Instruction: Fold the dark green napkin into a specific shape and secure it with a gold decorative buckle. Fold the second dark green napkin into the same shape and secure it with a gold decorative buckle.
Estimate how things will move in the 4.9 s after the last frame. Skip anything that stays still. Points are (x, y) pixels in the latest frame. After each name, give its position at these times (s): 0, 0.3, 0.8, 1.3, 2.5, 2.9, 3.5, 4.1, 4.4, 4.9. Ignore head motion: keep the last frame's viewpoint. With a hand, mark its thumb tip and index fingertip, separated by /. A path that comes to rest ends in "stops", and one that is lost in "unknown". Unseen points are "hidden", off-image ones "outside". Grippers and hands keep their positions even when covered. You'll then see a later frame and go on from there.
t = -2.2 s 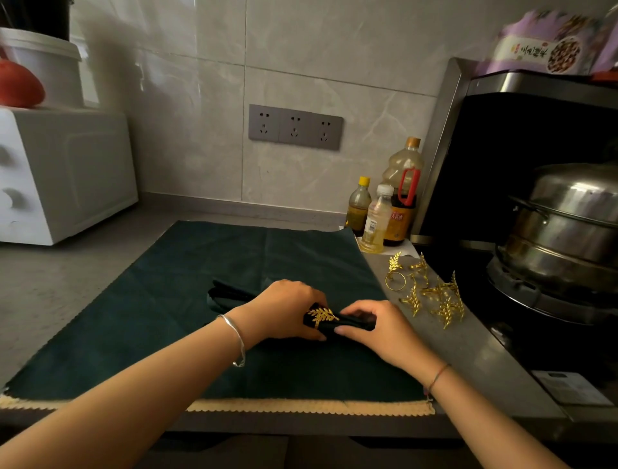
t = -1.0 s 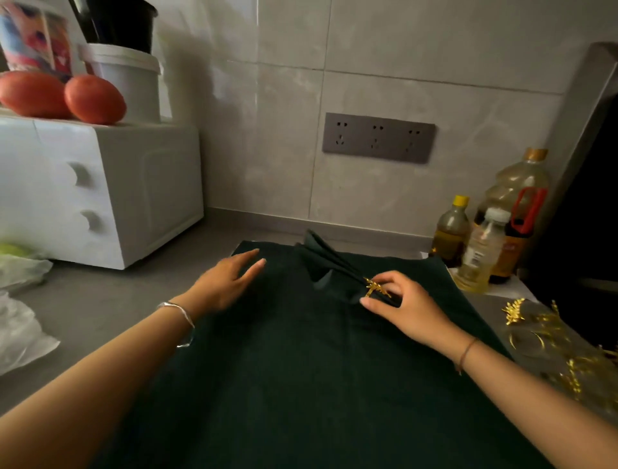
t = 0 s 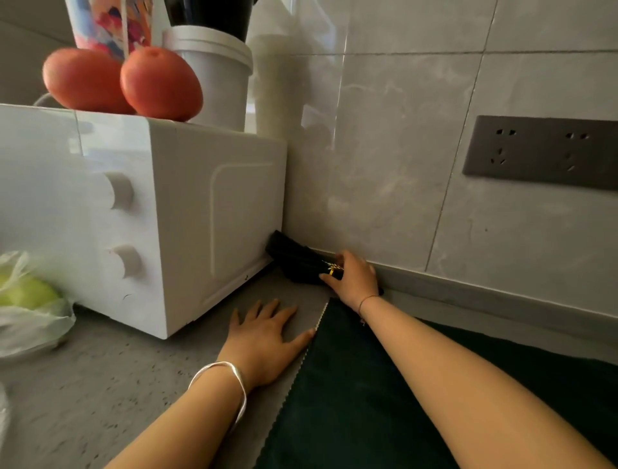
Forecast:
dark green cloth napkin: (444, 406) (444, 406) (444, 406) (444, 406) outside (451, 446) (444, 467) (443, 435) (442, 428) (444, 419)
left hand: (311, 328)/(298, 300) (311, 322)/(301, 301) outside unknown
right hand: (320, 272)/(335, 257) (374, 301)/(383, 279) outside unknown

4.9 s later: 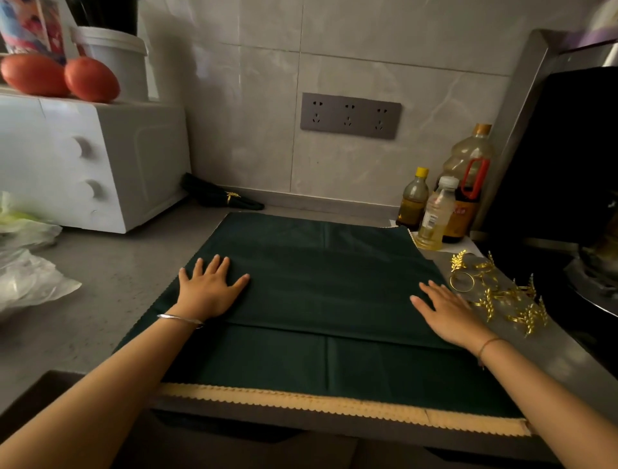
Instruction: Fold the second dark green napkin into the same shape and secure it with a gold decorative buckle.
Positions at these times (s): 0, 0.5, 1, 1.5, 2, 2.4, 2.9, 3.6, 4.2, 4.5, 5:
dark green cloth napkin: (323, 290) (318, 288) (311, 292) (315, 288) (328, 289) (326, 287) (330, 293) stops
left hand: (249, 274)/(227, 254) (249, 273)/(228, 253) (243, 265)/(215, 244) (244, 285)/(245, 263) (257, 305)/(251, 279) (258, 282)/(259, 263) (259, 283)/(260, 261) (304, 281)/(294, 259) (310, 285)/(298, 260) (311, 284)/(300, 261) (324, 293)/(319, 269)
right hand: (411, 295)/(420, 280) (295, 255)/(311, 247) (225, 242)/(226, 232) (293, 286)/(281, 282) (313, 319)/(296, 307) (299, 295)/(295, 304) (281, 274)/(281, 256) (352, 265)/(365, 249) (425, 269)/(428, 261) (401, 260)/(399, 255) (348, 327)/(339, 319)

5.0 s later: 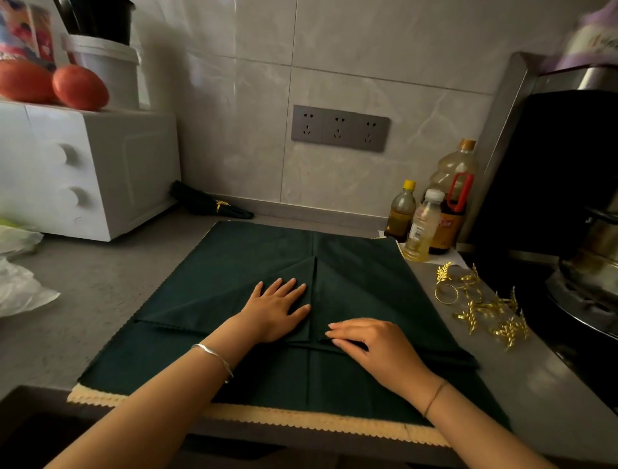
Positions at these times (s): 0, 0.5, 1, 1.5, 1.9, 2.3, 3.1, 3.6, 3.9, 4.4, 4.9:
dark green cloth napkin: (315, 305) (316, 306) (316, 308) (316, 307) (318, 310) (314, 313) (293, 299) (294, 302) stops
left hand: (309, 304)/(305, 280) (315, 307)/(316, 283) (322, 317)/(317, 286) (322, 317)/(318, 288) (326, 321)/(321, 294) (324, 373)/(329, 332) (328, 348)/(333, 309) (332, 365)/(331, 320) (334, 374)/(327, 321) (337, 381)/(327, 323) (271, 314)/(279, 295)
right hand: (332, 339)/(323, 331) (326, 341)/(316, 333) (326, 278)/(322, 265) (394, 325)/(390, 300) (408, 345)/(395, 314) (395, 352)/(370, 326) (327, 258)/(333, 248) (329, 256)/(330, 245) (338, 326)/(321, 301) (372, 316)/(363, 293) (308, 350)/(296, 319)

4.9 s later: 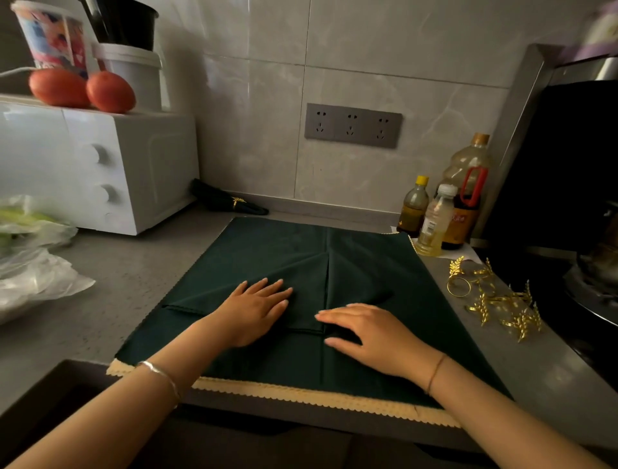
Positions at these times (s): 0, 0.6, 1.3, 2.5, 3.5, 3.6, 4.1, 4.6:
dark green cloth napkin: (309, 293) (312, 318) (329, 313) (351, 314) (346, 315) (347, 315) (355, 316) (357, 316)
left hand: (286, 303)/(293, 285) (274, 297)/(301, 284) (285, 316)/(298, 318) (320, 278)/(312, 258) (344, 314)/(336, 287) (345, 313)/(338, 286) (349, 322)/(355, 296) (348, 321)/(355, 295)
right hand: (322, 335)/(310, 307) (377, 335)/(365, 328) (381, 342)/(379, 346) (385, 286)/(389, 276) (356, 299)/(341, 285) (355, 308)/(346, 289) (373, 287)/(370, 272) (405, 340)/(382, 314)

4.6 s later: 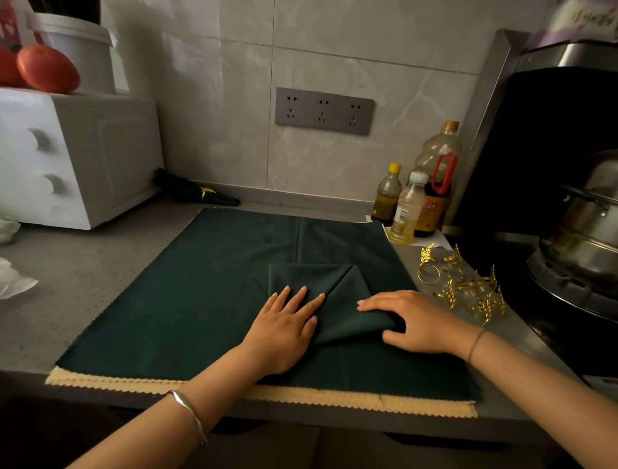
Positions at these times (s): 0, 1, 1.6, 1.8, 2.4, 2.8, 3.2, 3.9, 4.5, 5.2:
dark green cloth napkin: (326, 308) (326, 302) (345, 321) (354, 331) (352, 333) (358, 331) (343, 328) (350, 318) (347, 314) (365, 280)
left hand: (317, 313)/(324, 286) (311, 280)/(313, 262) (314, 299)/(297, 263) (330, 305)/(311, 264) (342, 313)/(344, 284) (343, 314)/(346, 284) (320, 365)/(338, 320) (330, 302)/(318, 301) (327, 303)/(341, 284) (329, 261)/(327, 216)
right hand: (374, 329)/(351, 304) (351, 300)/(360, 298) (352, 286)/(353, 282) (351, 289)/(349, 283) (362, 318)/(348, 300) (386, 370)/(369, 332) (374, 376)/(372, 349) (367, 336)/(378, 331) (353, 338)/(345, 298) (377, 286)/(371, 278)

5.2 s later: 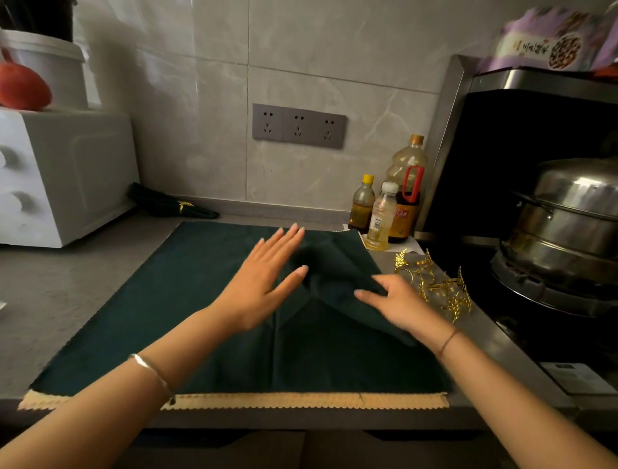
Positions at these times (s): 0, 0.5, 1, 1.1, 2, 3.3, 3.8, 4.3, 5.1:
dark green cloth napkin: (343, 285) (317, 319) (320, 322) (321, 321) (318, 307) (326, 295) (307, 294) (302, 302) (312, 303)
gold leaf napkin buckle: (424, 290) (424, 290) (424, 290) (424, 290) (424, 290) (416, 296) (369, 323) (370, 330) (351, 307)
left hand: (307, 268)/(305, 227) (315, 355)/(323, 305) (321, 355)/(326, 311) (323, 355)/(333, 315) (305, 294)/(281, 298) (335, 290)/(338, 275) (311, 289)/(316, 275) (304, 297)/(307, 284) (321, 303)/(325, 288)
right hand: (354, 291)/(348, 283) (328, 320)/(325, 326) (344, 346)/(332, 324) (344, 345)/(330, 322) (343, 319)/(353, 313) (408, 296)/(414, 297) (375, 306)/(379, 293) (359, 337)/(369, 308) (351, 298)/(347, 295)

